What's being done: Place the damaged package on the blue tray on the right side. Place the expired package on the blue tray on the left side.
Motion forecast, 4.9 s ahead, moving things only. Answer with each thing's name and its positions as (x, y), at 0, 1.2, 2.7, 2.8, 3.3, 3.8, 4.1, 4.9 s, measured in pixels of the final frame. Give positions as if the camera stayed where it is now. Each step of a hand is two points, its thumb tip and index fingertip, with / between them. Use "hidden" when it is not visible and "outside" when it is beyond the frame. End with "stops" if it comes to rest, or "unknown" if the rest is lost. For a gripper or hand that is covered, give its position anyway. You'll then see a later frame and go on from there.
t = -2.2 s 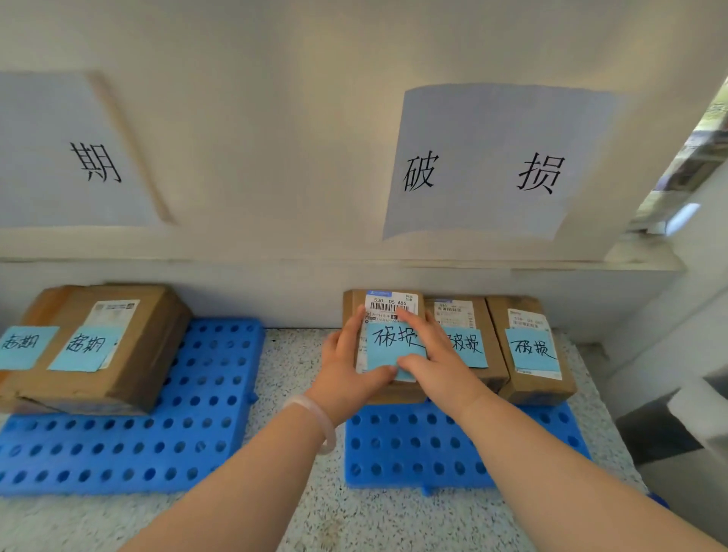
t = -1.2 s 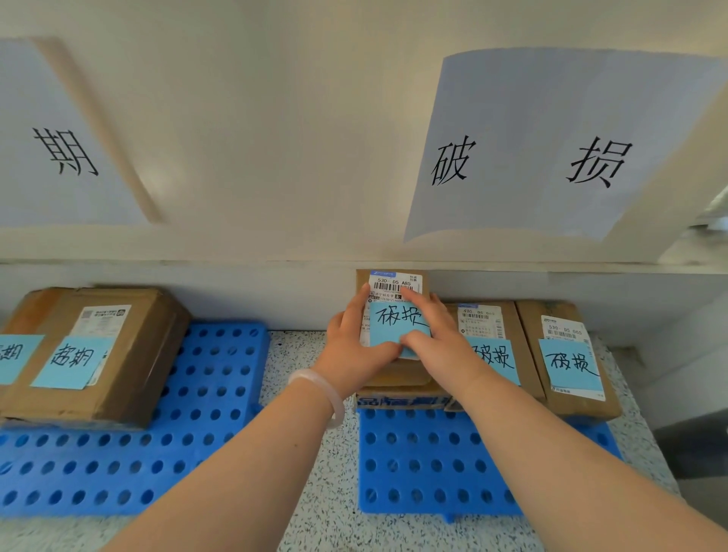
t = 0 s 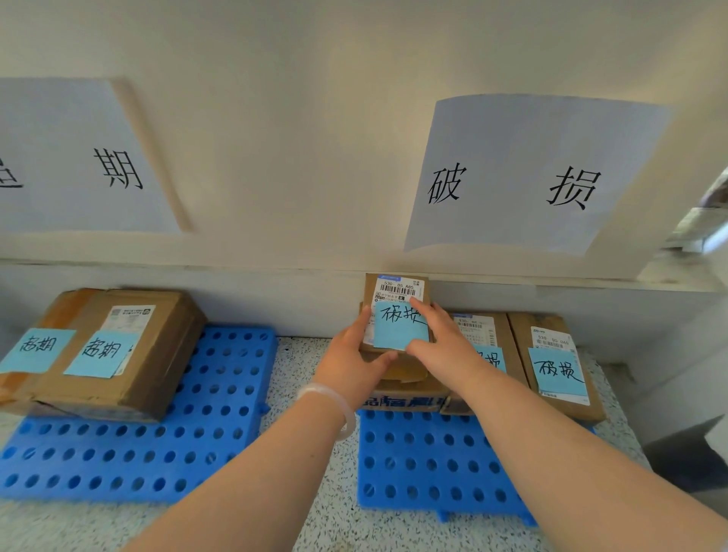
left hand: (393, 350)/(365, 302) outside unknown
right hand: (404, 345)/(409, 295) outside unknown

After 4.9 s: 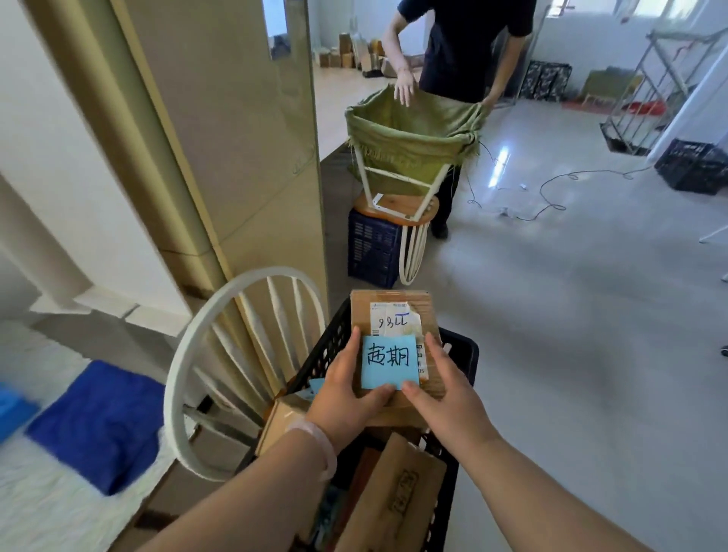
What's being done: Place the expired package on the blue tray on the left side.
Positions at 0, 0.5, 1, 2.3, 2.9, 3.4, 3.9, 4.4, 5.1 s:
cardboard box with 超期 (expired) note and handwritten number: (394, 352) (294, 349) (1, 454) outside hidden hidden hidden hidden outside
left hand: (393, 385)/(355, 325) (292, 395)/(239, 326) (9, 508)/outside outside unknown
right hand: (403, 379)/(430, 330) (303, 387)/(332, 312) (1, 504)/outside outside unknown

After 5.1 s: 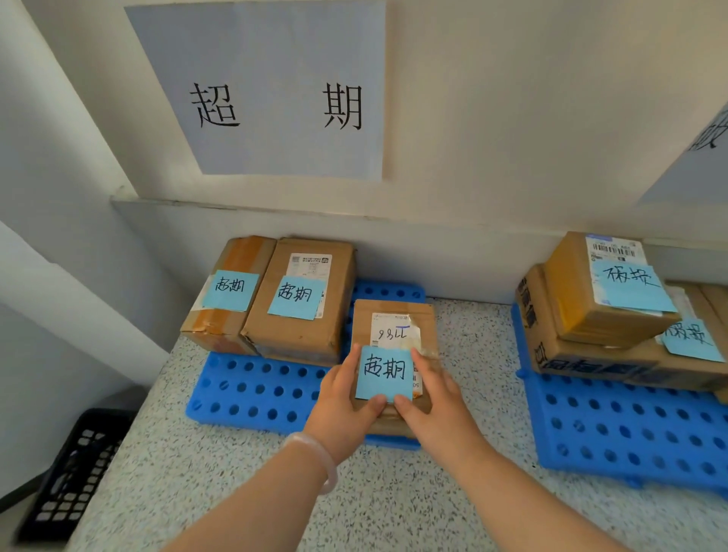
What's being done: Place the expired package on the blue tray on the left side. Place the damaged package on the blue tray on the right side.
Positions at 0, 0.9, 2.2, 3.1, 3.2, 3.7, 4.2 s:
cardboard box with 超期 (expired) note and handwritten number: (391, 362) (388, 355) (385, 307) (380, 309) (380, 309) (380, 309) hidden
left hand: (382, 394)/(354, 341) (378, 460)/(362, 383) (373, 389)/(360, 334) (412, 482)/(412, 391) (425, 517)/(429, 418) outside unknown
right hand: (394, 391)/(413, 341) (382, 462)/(398, 391) (376, 401)/(391, 337) (399, 526)/(452, 424) outside/(472, 463) outside unknown

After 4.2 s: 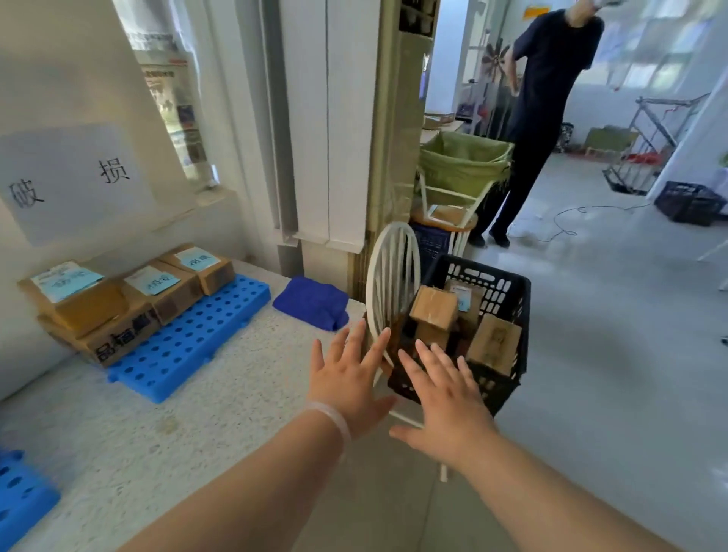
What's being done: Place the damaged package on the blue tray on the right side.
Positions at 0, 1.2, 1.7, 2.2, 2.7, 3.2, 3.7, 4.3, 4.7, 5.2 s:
wide clear-taped box with 破损 (damaged) note: (433, 311) (433, 311) (441, 304) (442, 309) (468, 284) (481, 276) (473, 278) (466, 261) (471, 272) (437, 268)
left hand: (400, 386)/(386, 319) (448, 296)/(443, 266) (444, 306)/(441, 280) (443, 303)/(445, 285) (475, 266)/(454, 261) (486, 270)/(461, 254) (466, 266)/(444, 263) (475, 250)/(425, 254) (464, 240)/(410, 242) (423, 264)/(390, 251)
right hand: (385, 418)/(403, 340) (457, 295)/(476, 275) (453, 289)/(469, 287) (457, 294)/(464, 297) (483, 278)/(490, 274) (497, 271)/(505, 265) (498, 277)/(501, 260) (490, 261)/(500, 267) (496, 275)/(506, 265) (467, 261)/(481, 233)

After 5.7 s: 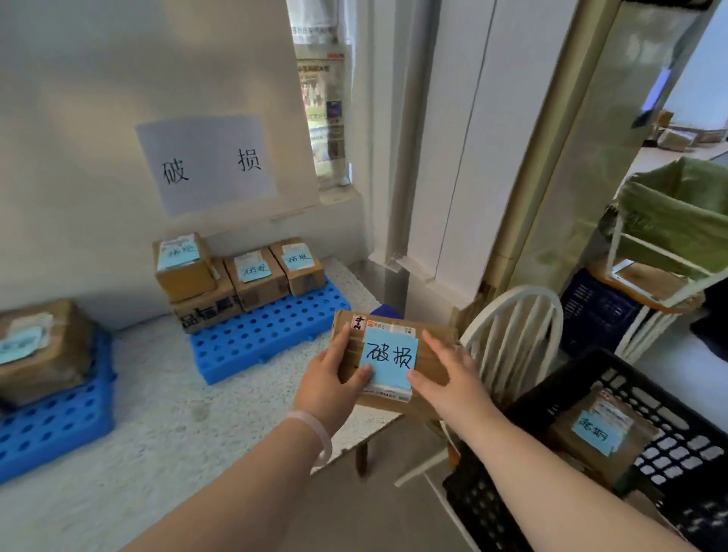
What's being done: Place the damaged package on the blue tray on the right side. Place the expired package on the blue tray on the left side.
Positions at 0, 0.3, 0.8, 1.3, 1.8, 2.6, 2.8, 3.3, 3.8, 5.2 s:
wide clear-taped box with 破损 (damaged) note: (390, 361) (296, 344) (224, 332) (220, 326) (217, 319) stops
cardboard box with 超期 (expired) note, barcode label and small round sticker: (602, 431) (602, 431) (602, 431) (602, 431) (602, 431) (602, 431) (602, 431) (602, 431) (602, 431) (590, 440)
left hand: (369, 363)/(345, 320) (272, 347)/(252, 312) (202, 339)/(181, 314) (201, 333)/(174, 317) (201, 327)/(175, 314) (207, 325)/(173, 299) (219, 336)/(192, 299) (325, 355)/(316, 299) (528, 413)/(535, 340) (590, 440)/(584, 403)
right hand: (407, 369)/(422, 325) (302, 354)/(315, 306) (230, 334)/(242, 297) (228, 326)/(232, 296) (225, 319)/(228, 293) (220, 329)/(232, 289) (222, 350)/(236, 300) (305, 386)/(334, 320) (497, 441)/(540, 369) (599, 442)/(628, 421)

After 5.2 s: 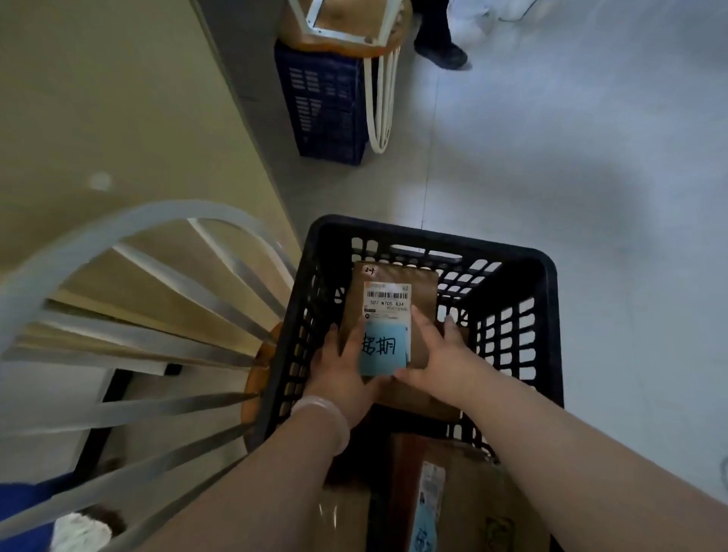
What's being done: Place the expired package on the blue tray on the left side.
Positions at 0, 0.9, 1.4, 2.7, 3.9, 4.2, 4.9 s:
cardboard box with 超期 (expired) note, barcode label and small round sticker: (389, 335) (406, 331) (374, 514) hidden hidden hidden hidden
left hand: (386, 370)/(358, 314) (413, 393)/(359, 305) outside unknown
right hand: (395, 373)/(412, 302) (413, 383)/(438, 287) outside unknown

